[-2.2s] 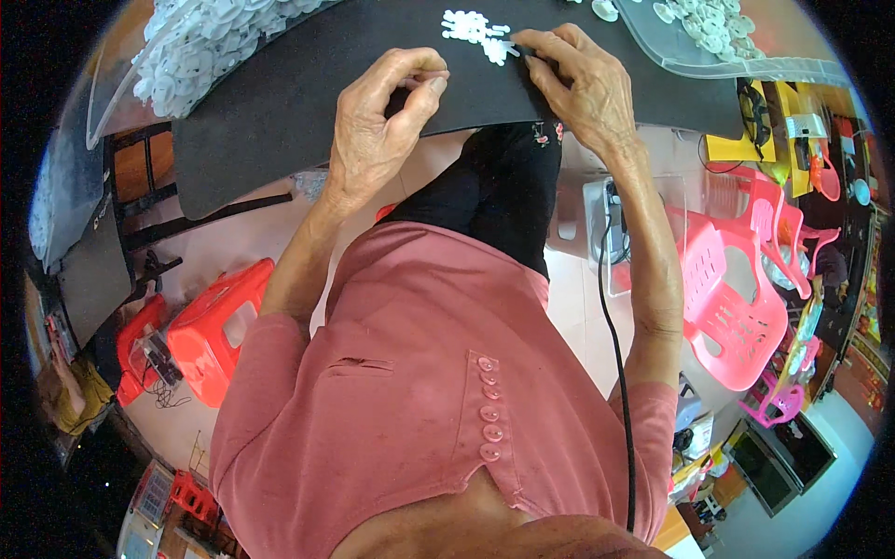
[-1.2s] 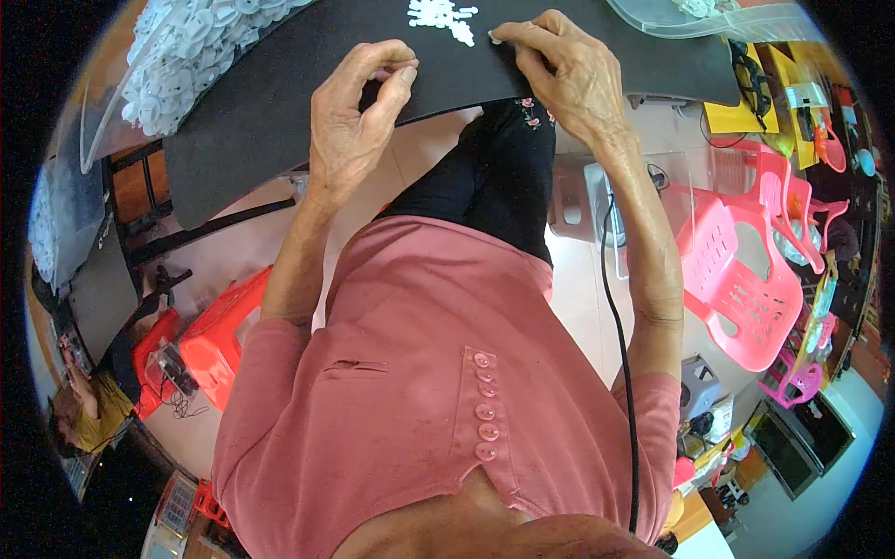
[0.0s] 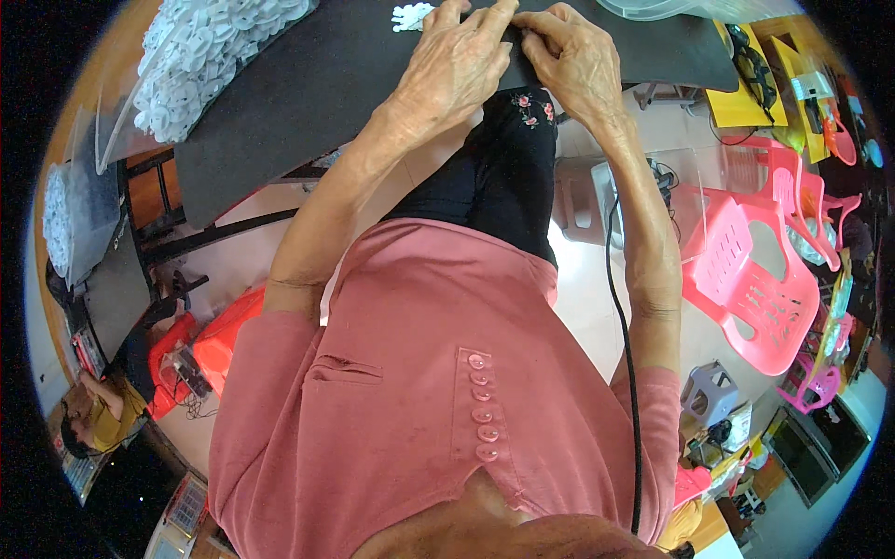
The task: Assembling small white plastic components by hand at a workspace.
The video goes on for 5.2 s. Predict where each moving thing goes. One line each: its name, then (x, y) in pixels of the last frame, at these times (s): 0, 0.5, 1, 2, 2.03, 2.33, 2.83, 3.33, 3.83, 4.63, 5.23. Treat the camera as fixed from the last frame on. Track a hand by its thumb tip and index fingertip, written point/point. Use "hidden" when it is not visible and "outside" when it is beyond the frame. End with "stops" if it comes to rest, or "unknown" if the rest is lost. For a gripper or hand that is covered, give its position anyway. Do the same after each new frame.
small white plastic pin: hidden (534, 30) (531, 37) (534, 36) (534, 36) (534, 36) hidden hidden hidden hidden (530, 63)
round white plastic disc: hidden hidden outside outside outside (539, 11) (547, 24) (539, 26) (532, 28) (503, 47) (480, 50)
left hand: (500, 49)/(510, 4) (499, 36)/outside outside outside outside (527, 7)/outside (526, 20)/(535, 5) outside (481, 22)/(489, 15) (489, 45)/(496, 37) (460, 51)/(468, 41)

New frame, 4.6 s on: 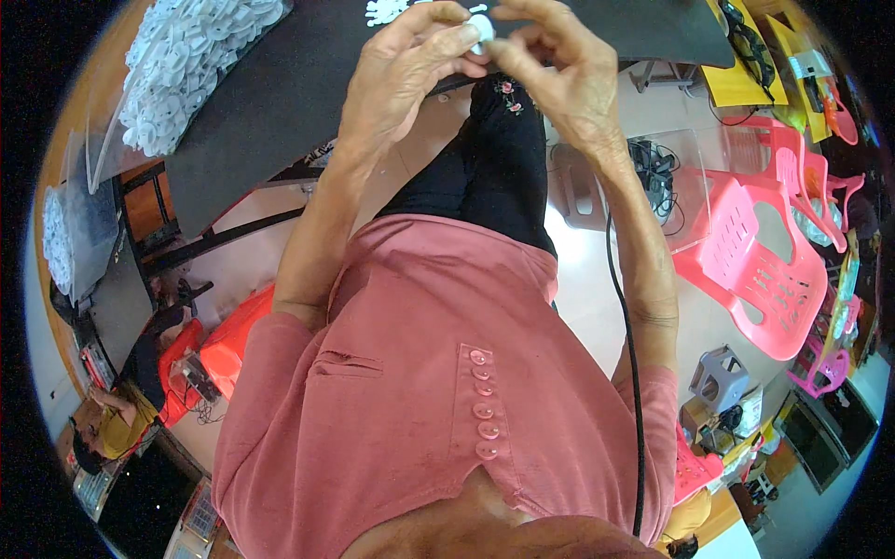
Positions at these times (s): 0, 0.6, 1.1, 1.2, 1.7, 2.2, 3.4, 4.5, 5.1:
small white plastic pin: hidden (509, 46) (502, 37) (516, 36) (504, 41) hidden (517, 74) (505, 50) (499, 43)
round white plastic disc: (478, 32) (455, 38) (456, 42) (458, 42) (460, 44) (458, 43) (457, 40) stops
left hand: (463, 31)/(471, 23) (434, 40)/(443, 30) (437, 44)/(444, 36) (441, 45)/(448, 36) (440, 46)/(446, 34) (441, 44)/(448, 34) (438, 41)/(447, 32) (430, 40)/(441, 28) (427, 39)/(440, 30)
right hand: (493, 47)/(504, 3) (534, 60)/(520, 42) (538, 48)/(526, 38) (553, 35)/(536, 34) (526, 47)/(521, 38) (525, 64)/(522, 51) (526, 75)/(511, 62) (515, 55)/(504, 40) (512, 73)/(504, 50)

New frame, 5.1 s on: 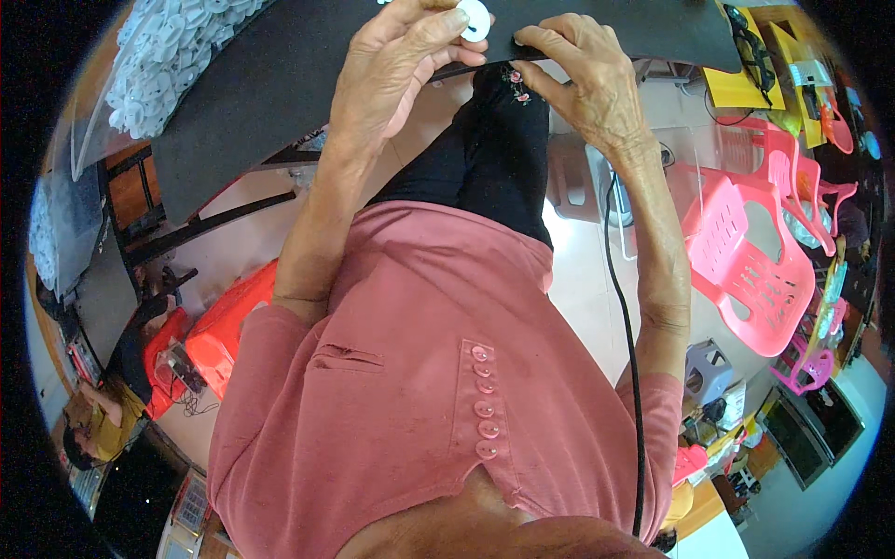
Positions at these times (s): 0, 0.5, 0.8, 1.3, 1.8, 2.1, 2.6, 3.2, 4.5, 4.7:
small white plastic pin: (521, 30) (517, 23) (514, 18) (492, 6) (488, 12) (488, 13) (481, 13) (487, 13) stops
left hand: (447, 19)/(460, 11) (449, 17)/(462, 9) (436, 16)/(452, 3) (457, 33)/(458, 5) (469, 38)/(456, 1) (476, 39)/(460, 4) stops
right hand: (527, 61)/(522, 38) (528, 60)/(522, 47) (527, 17)/(526, 17) (499, 17)/(495, 17) (497, 15)/(496, 19) (497, 14)/(494, 17) (492, 15)/(488, 19) (498, 16)/(489, 23) (494, 18)/(489, 31) (495, 17)/(489, 32)

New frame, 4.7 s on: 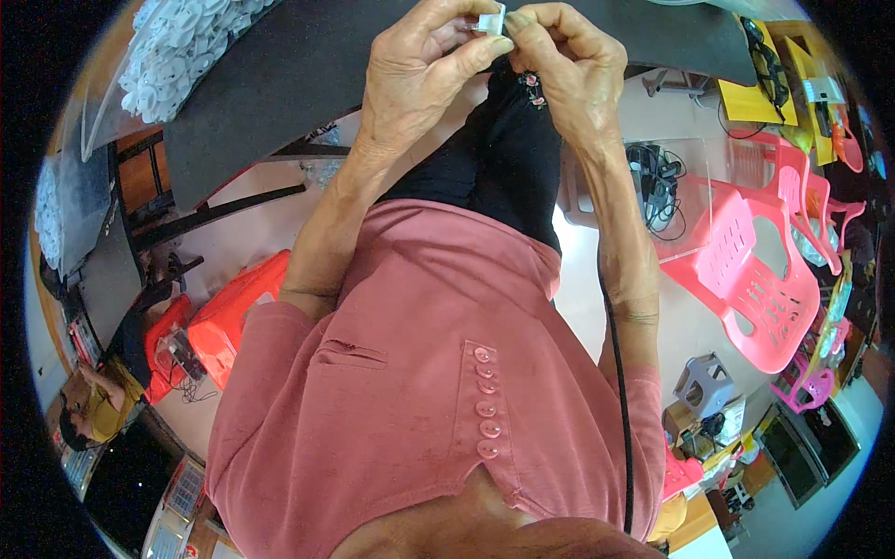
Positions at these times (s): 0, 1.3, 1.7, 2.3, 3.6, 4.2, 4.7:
small white plastic pin: outside outside outside outside outside (521, 24) (529, 58)
left hand: (496, 47)/(490, 13) (497, 47)/(491, 16) (503, 48)/(497, 18) (498, 44)/(495, 10) (390, 32)/(385, 1) (426, 53)/(423, 29) (434, 51)/(431, 27)
right hand: (516, 19)/(509, 34) (530, 20)/(519, 34) (524, 25)/(515, 38) (547, 9)/(535, 22) (534, 2)/outside (526, 73)/(527, 22) (534, 61)/(536, 50)

